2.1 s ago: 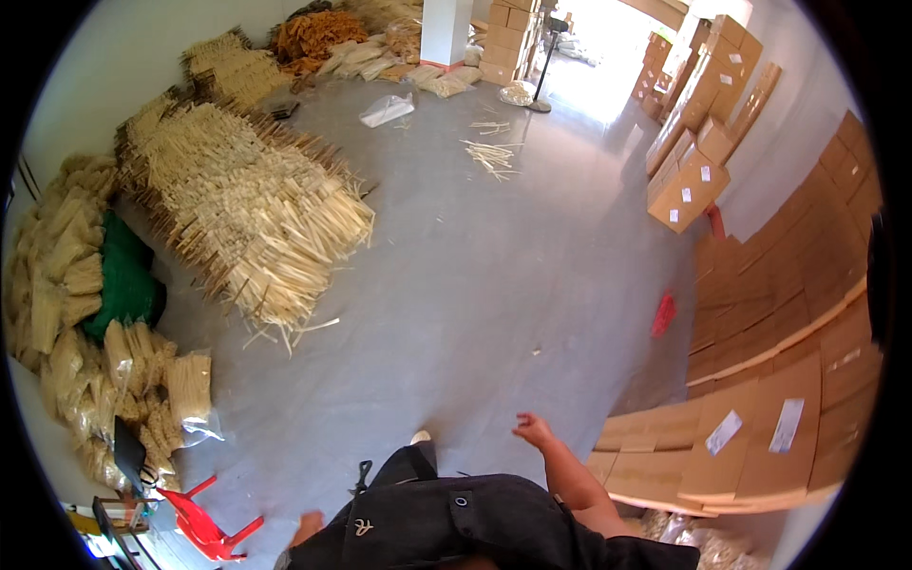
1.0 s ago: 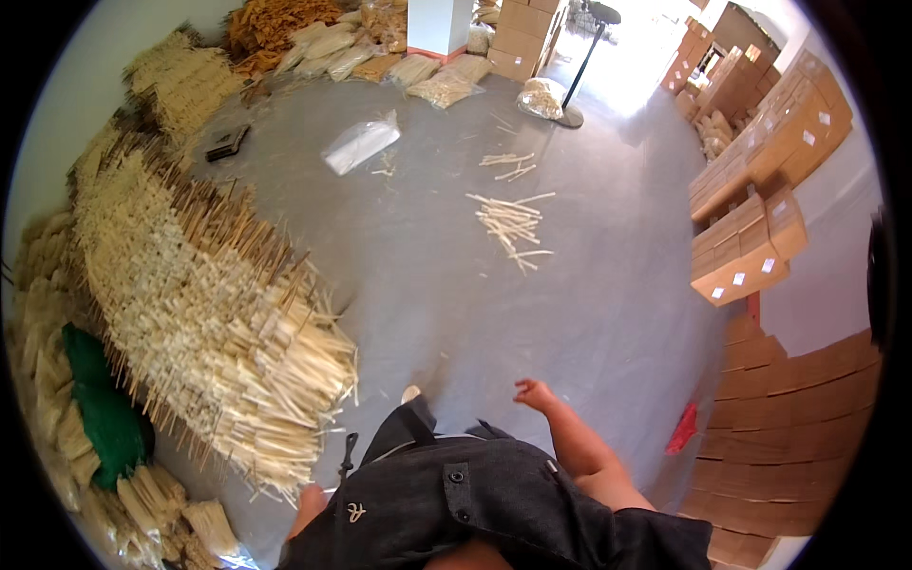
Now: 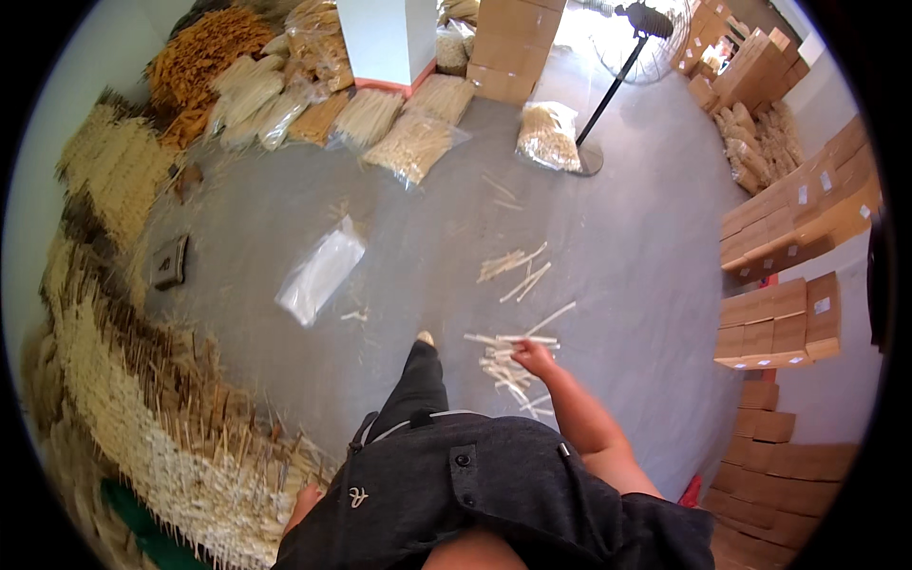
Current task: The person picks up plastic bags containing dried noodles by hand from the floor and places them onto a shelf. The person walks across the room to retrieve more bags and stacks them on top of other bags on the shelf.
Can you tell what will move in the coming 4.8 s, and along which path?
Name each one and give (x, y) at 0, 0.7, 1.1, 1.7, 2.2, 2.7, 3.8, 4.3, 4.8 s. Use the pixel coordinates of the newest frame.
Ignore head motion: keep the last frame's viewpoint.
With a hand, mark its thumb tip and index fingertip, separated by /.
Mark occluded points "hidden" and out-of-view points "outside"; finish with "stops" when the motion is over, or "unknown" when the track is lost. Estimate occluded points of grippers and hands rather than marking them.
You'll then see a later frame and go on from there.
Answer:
clear plastic bag of pale dried noodles: (413, 148) (413, 148) (413, 148) (413, 148) (414, 148) (404, 137) (454, 127) (526, 176) (520, 244)
clear plastic bag of pale dried noodles: (440, 101) (440, 101) (440, 101) (440, 101) (440, 101) (440, 101) (447, 98) (391, 128) (365, 272)
left hand: (314, 477)/(317, 479) (384, 140)/(385, 147) (396, 108)/(398, 117) (438, 112)/(440, 117) (449, 125)/(451, 136) (435, 125)/(438, 125) (484, 108)/(491, 106) (533, 139)/(533, 133) (531, 192)/(526, 182)
right hand: (515, 359)/(518, 346) (544, 202)/(547, 198) (503, 98)/(505, 100) (466, 114)/(468, 116) (450, 134)/(454, 135) (448, 124)/(451, 129) (459, 52)/(464, 57) (392, 78)/(400, 81) (336, 191)/(346, 187)

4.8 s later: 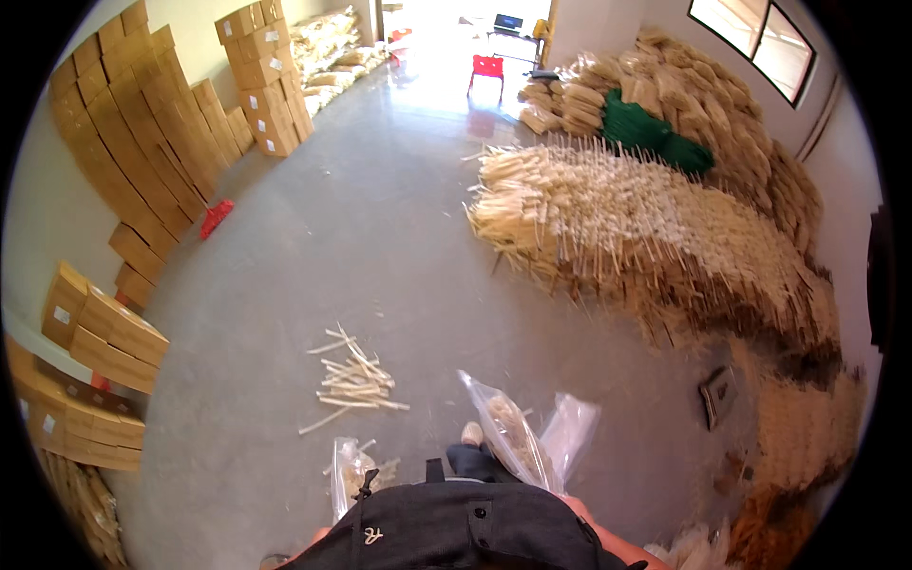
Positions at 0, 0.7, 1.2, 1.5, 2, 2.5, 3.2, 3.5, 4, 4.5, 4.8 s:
clear plastic bag of pale dried noodles: (356, 475) (329, 290) (325, 218) (328, 170) (333, 134) (338, 83) (345, 81) (334, 77) (332, 70) (338, 66) (342, 66)
clear plastic bag of pale dried noodles: (510, 435) (477, 263) (429, 144) (428, 113) (419, 79) (396, 52) (363, 24) (354, 22) (339, 29) (331, 45) (337, 54)
left hand: (344, 525)/(350, 534) (319, 320)/(320, 318) (309, 254)/(309, 252) (313, 189)/(315, 187) (329, 140)/(329, 138) (329, 89)/(330, 87) (342, 80)/(342, 79) (340, 74)/(341, 73) (339, 60)/(340, 58) (343, 46)/(343, 45) (340, 44)/(341, 43)
right hand: (555, 496)/(546, 504) (524, 294)/(518, 297) (462, 159)/(458, 158) (457, 120)/(454, 118) (449, 74)/(447, 73) (419, 52)/(419, 52) (381, 24)/(382, 23) (364, 25)/(366, 24) (349, 32)/(351, 30) (334, 44)/(335, 44) (337, 54)/(337, 55)

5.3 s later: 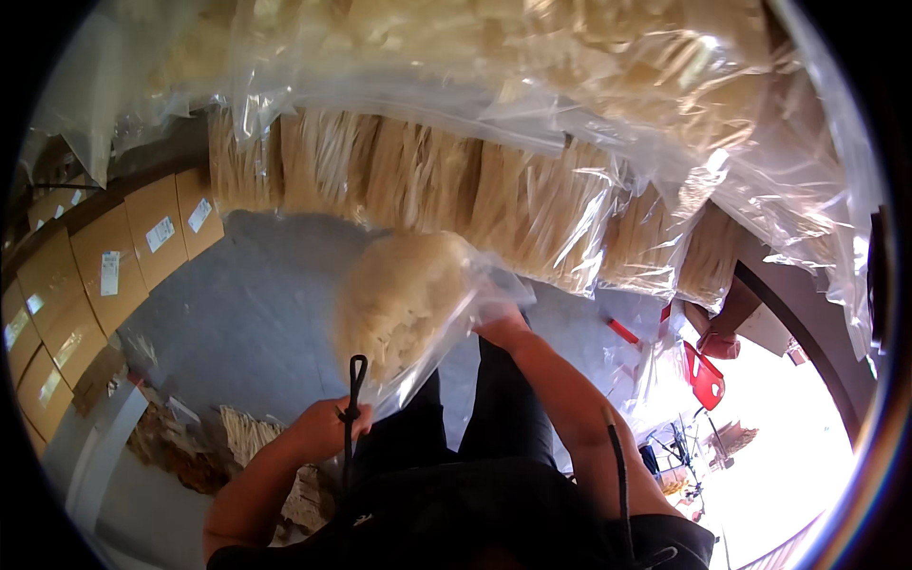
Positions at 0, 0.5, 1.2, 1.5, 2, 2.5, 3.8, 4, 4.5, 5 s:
clear plastic bag of pale dried noodles: (409, 306) (454, 265) (425, 184) (427, 179) (424, 176) (420, 164) (304, 169) (304, 169) (304, 169) hidden
clear plastic bag of pale dried noodles: (542, 214) (542, 214) (542, 214) (542, 214) (542, 214) (550, 196) (391, 201) (391, 201) (391, 201) hidden
left hand: (369, 419)/(363, 429) (347, 242)/(347, 273) (372, 176)/(351, 176) (379, 185)/(350, 170) (455, 219)/(443, 178) (480, 245)/(488, 209) (358, 455)/(360, 448) (339, 468)/(341, 462) (244, 479)/(242, 474) (281, 469)/(285, 466)
right hand: (459, 324)/(465, 285) (518, 277)/(515, 280) (466, 157)/(494, 136) (502, 189)/(520, 161) (540, 285)/(539, 299) (572, 245)/(559, 249) (492, 369)/(497, 360) (380, 398)/(382, 379) (258, 385)/(252, 371) (176, 355)/(174, 346)

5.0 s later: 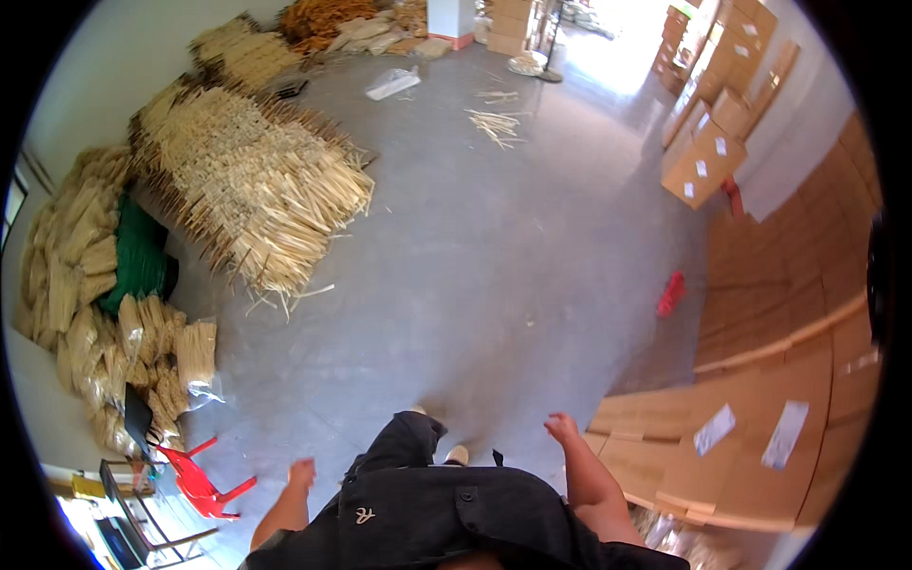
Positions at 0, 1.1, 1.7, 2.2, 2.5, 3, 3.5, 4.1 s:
left hand: (321, 461)/(323, 462) (383, 217)/(384, 223) (361, 104)/(363, 108) (345, 97)/(343, 100) (333, 103)/(334, 106) (307, 50)/(307, 53) (302, 65)/(303, 68) (322, 22)/(322, 24)
right hand: (549, 427)/(555, 420) (514, 163)/(516, 162) (475, 94)/(478, 97) (425, 67)/(427, 69) (388, 52)/(390, 53) (377, 43)/(379, 45) (361, 31)/(363, 33) (356, 18)/(357, 22)

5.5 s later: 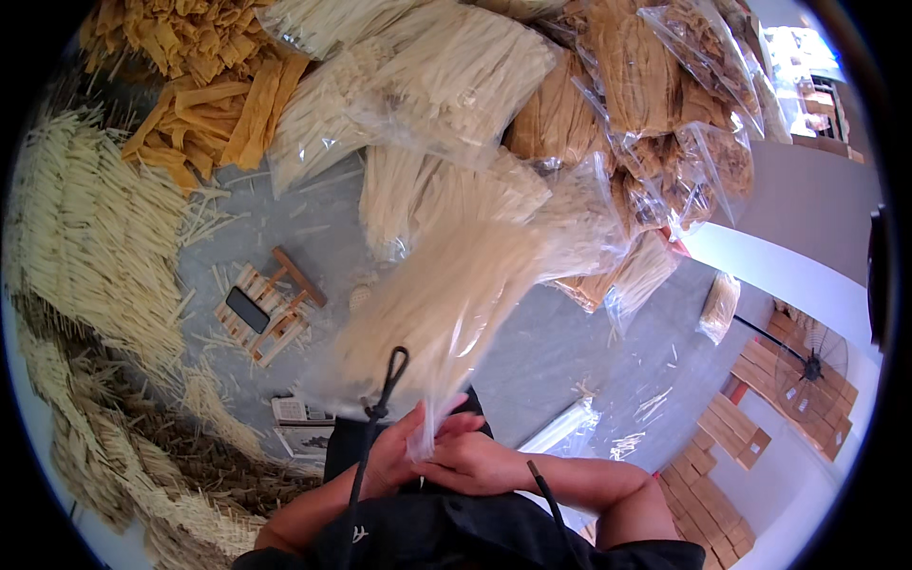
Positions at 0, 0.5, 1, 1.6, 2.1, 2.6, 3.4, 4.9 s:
clear plastic bag of cream dried noodles: (435, 313) (344, 339) (355, 340) (344, 339) (456, 356) (581, 441) (590, 480) (599, 506)
clear plastic bag of cream dried noodles: (463, 78) (463, 78) (467, 88) (565, 518) (479, 548) (469, 564) outside (549, 564)
left hand: (422, 408)/(461, 411) (394, 432)/(403, 440) (386, 414)/(396, 415) (314, 390)/(309, 391) (465, 451)/(452, 447) (604, 500)/(600, 501) (618, 533)/(616, 534) (613, 535)/(613, 536)
right hand: (430, 472)/(431, 462) (472, 144)/(482, 161) (618, 85)/(608, 102) (540, 544)/(524, 554) outside outside outside outside

